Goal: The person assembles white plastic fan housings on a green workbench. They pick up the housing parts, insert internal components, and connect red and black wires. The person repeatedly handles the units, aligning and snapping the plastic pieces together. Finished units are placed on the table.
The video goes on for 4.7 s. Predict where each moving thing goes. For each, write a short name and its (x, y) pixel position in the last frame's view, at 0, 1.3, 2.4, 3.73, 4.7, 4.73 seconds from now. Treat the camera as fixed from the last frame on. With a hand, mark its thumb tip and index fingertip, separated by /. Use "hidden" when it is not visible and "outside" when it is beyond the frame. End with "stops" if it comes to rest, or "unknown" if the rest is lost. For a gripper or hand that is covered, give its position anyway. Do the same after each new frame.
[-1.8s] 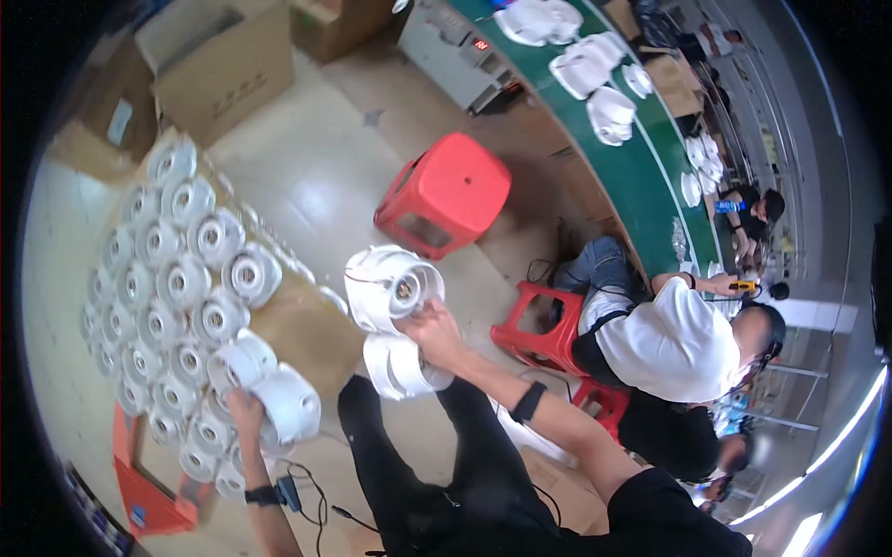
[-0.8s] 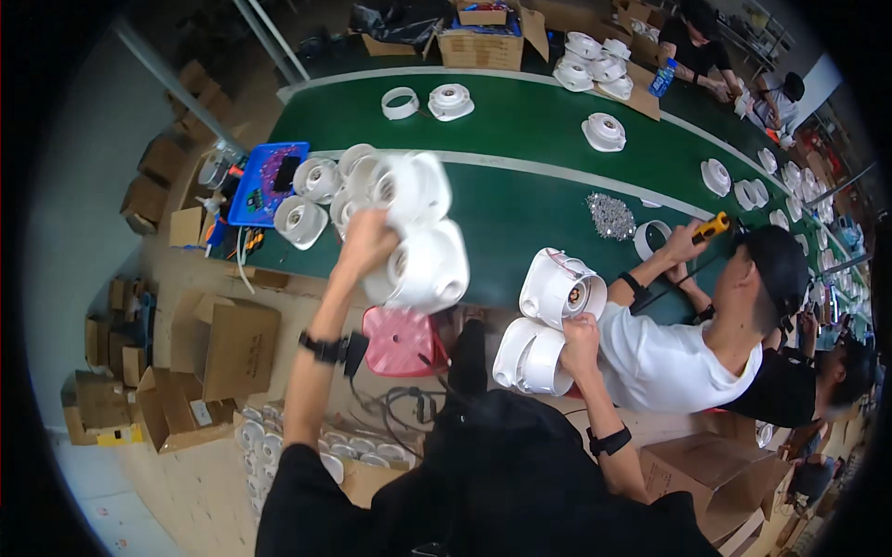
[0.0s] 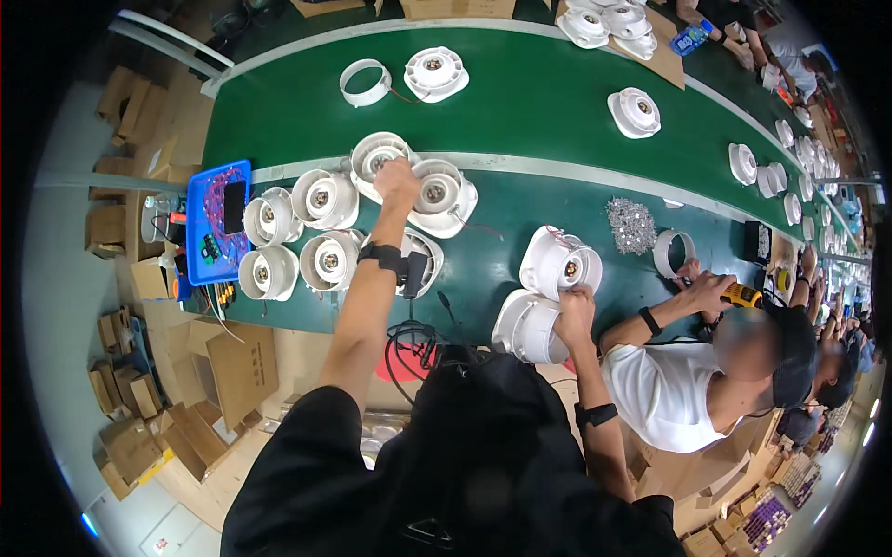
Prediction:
white fan housing: (382, 163) (394, 184) stops
white fan housing: (440, 195) (483, 203) (496, 177) (526, 181) (307, 104) (307, 104)
white fan housing: (560, 263) (555, 240) (476, 245) stops
white fan housing: (531, 327) (547, 305) (465, 311) stops
white plastic ring with wires: hidden (482, 212) (509, 172) (561, 268) (554, 230) (542, 223)
white plastic ring with wires: (381, 157) (414, 151) stops
left hand: (412, 177)/(401, 167) (481, 190)/(492, 179) (491, 152)/(502, 140) (503, 170)/(509, 168) (407, 117)/(420, 107) (422, 131)/(434, 116)
right hand: (563, 309)/(557, 294) (556, 280)/(550, 273) (498, 275)/(510, 250) (569, 279)/(573, 270) (573, 242)/(578, 232) (563, 231)/(568, 221)

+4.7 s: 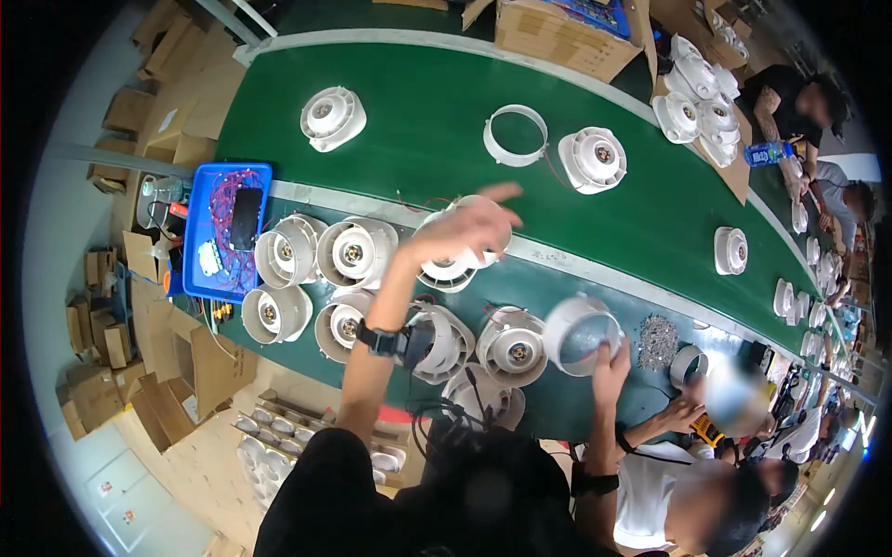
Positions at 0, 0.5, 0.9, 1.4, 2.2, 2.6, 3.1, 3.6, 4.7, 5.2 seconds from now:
white fan housing: (513, 347) (513, 347) (513, 347) (503, 341) (536, 330) (547, 286) stops
white fan housing: (482, 400) (482, 400) (482, 400) (482, 400) (472, 387) (500, 374) (523, 369) (513, 363) stops
white plastic ring with wires: (583, 336) (392, 133) (454, 151) stops
left hand: (498, 225)/(509, 197) (389, 156)/(367, 150) (423, 219)/(429, 207) (454, 384)/(442, 387) (443, 395)/(428, 367) (473, 377)/(463, 354) (495, 375)/(489, 336) (447, 330)/(439, 285) (540, 499)/(539, 496) (389, 532)/(390, 530)
right hand: (599, 346)/(605, 334) (554, 340)/(562, 321) (541, 351)/(563, 329) (514, 340)/(530, 305) (560, 325)/(565, 307) (569, 276)/(573, 259) (559, 385)/(569, 371) (531, 416)/(533, 398) (389, 496)/(392, 490) (348, 471)/(346, 468)

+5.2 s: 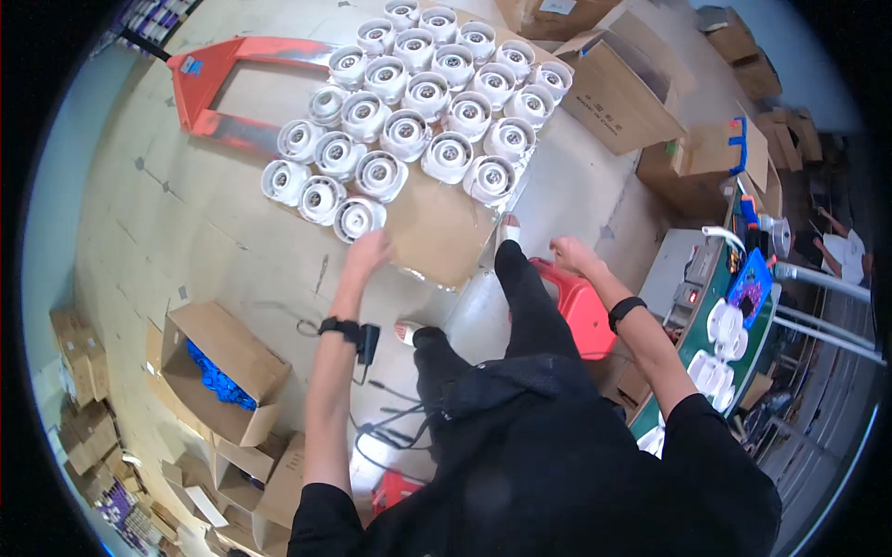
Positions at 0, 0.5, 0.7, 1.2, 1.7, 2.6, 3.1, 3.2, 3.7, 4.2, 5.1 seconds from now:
pair of white fan housings: (470, 168) (465, 172) (467, 174) (466, 175) (458, 184) (474, 150) (683, 361) (667, 412) (608, 472) (625, 478) (634, 482)
pair of white fan housings: (489, 128) (489, 128) (485, 132) (484, 137) (492, 140) (622, 301) (615, 482) (627, 502) (628, 522) (631, 522) (764, 345)
left hand: (391, 244)/(383, 241) (476, 185)/(462, 170) (468, 184)/(466, 175) (465, 180)/(467, 179) (458, 190)/(455, 193) (488, 153)/(490, 152) (682, 350)/(681, 353) (668, 403)/(669, 399) (606, 471)/(604, 470) (626, 473)/(629, 478) (710, 256)/(709, 256)
right hand: (555, 256)/(549, 247) (493, 126)/(475, 119) (496, 138)/(480, 133) (496, 138)/(480, 136) (496, 144)/(497, 145) (614, 313)/(626, 303) (604, 483)/(607, 488) (618, 505)/(620, 507) (625, 524)/(625, 525) (621, 532)/(622, 534) (762, 353)/(761, 357)

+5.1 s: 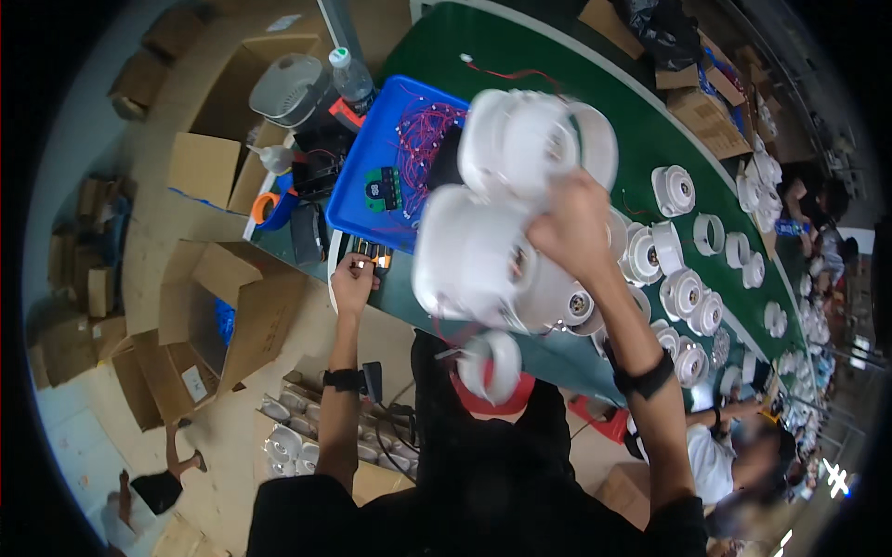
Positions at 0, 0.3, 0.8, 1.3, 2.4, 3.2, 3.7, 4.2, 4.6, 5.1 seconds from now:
white fan housing: (682, 292) (682, 292) (682, 292) (682, 292) (682, 292) (682, 292) (675, 281) (654, 149) (622, 146) (622, 146)
white plastic ring with wires: (668, 246) (668, 246) (668, 246) (668, 246) (668, 246) (668, 246) (668, 246) (668, 246) (652, 233) (645, 242)
pair of white fan housings: (513, 212) (419, 150) (410, 164) (407, 160) (416, 164) stops
white plastic ring with wires: (489, 368) (388, 355) (383, 339) (378, 358) (365, 374) (589, 127) (566, 110) stops
left hand: (367, 262)/(369, 258) (377, 318)/(373, 302) (407, 339)/(409, 340) (393, 353)/(411, 367) (344, 358)/(352, 360) (581, 144)/(575, 134) (598, 165)/(601, 160) (609, 251)/(614, 250) (547, 316)/(555, 315) (529, 343)/(534, 341)
right hand: (534, 215)/(545, 208) (422, 143)/(440, 140) (421, 140)/(434, 136) (398, 162)/(404, 145) (536, 330)/(529, 315) (665, 313)/(666, 309) (661, 304)/(660, 306) (655, 172)/(656, 169) (649, 199)/(650, 191) (629, 262)/(634, 255)

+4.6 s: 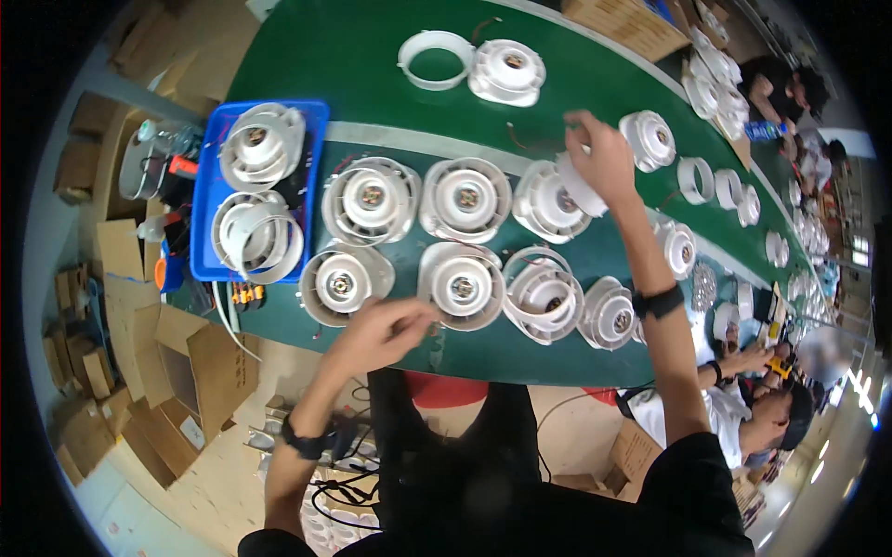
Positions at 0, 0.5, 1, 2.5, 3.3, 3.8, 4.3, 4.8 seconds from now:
white plastic ring with wires: (583, 181) (568, 191) hidden (580, 208) (580, 208) (580, 208) hidden hidden
white plastic ring with circuit board: (537, 283) (537, 283) (537, 283) (578, 264) (557, 339) (543, 345) (474, 285) (601, 288)
left hand: (425, 323)/(436, 320) (447, 342)/(454, 339) (451, 344)/(458, 342) (539, 347)/(561, 345) (534, 350)/(557, 332) (539, 354)/(565, 345) (483, 316)/(510, 270) (432, 279)/(430, 246)
right hand: (567, 137)/(569, 126) (555, 225)/(559, 215) (603, 343)/(612, 333) (623, 315)/(641, 260) (556, 362)/(575, 322) (570, 380)/(579, 348) (547, 343)/(543, 320) (517, 328)/(517, 305)

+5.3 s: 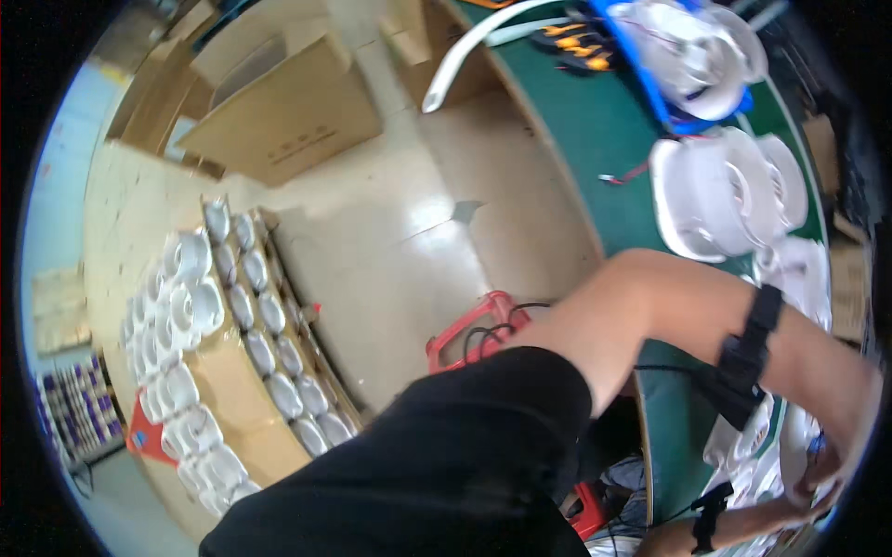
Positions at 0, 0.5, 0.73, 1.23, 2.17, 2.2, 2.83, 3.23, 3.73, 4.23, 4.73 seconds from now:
white plastic ring with circuit board: (806, 457) (827, 468) (833, 448) (858, 373) (869, 262) (868, 254) (848, 329) (821, 388) hidden (814, 441) (826, 461)
left hand: (761, 356)/(793, 333) (750, 337)/(781, 320) (726, 298)/(763, 285) (708, 247)/(739, 249) (687, 129)/(687, 103) (678, 121)/(677, 95) (635, 136)/(635, 107) unknown
right hand: (786, 405)/(778, 390) (770, 435)/(768, 417) (803, 457)/(805, 432) outside (677, 329)/(690, 321) (676, 330)/(690, 320) (564, 525)/(566, 519) outside unknown

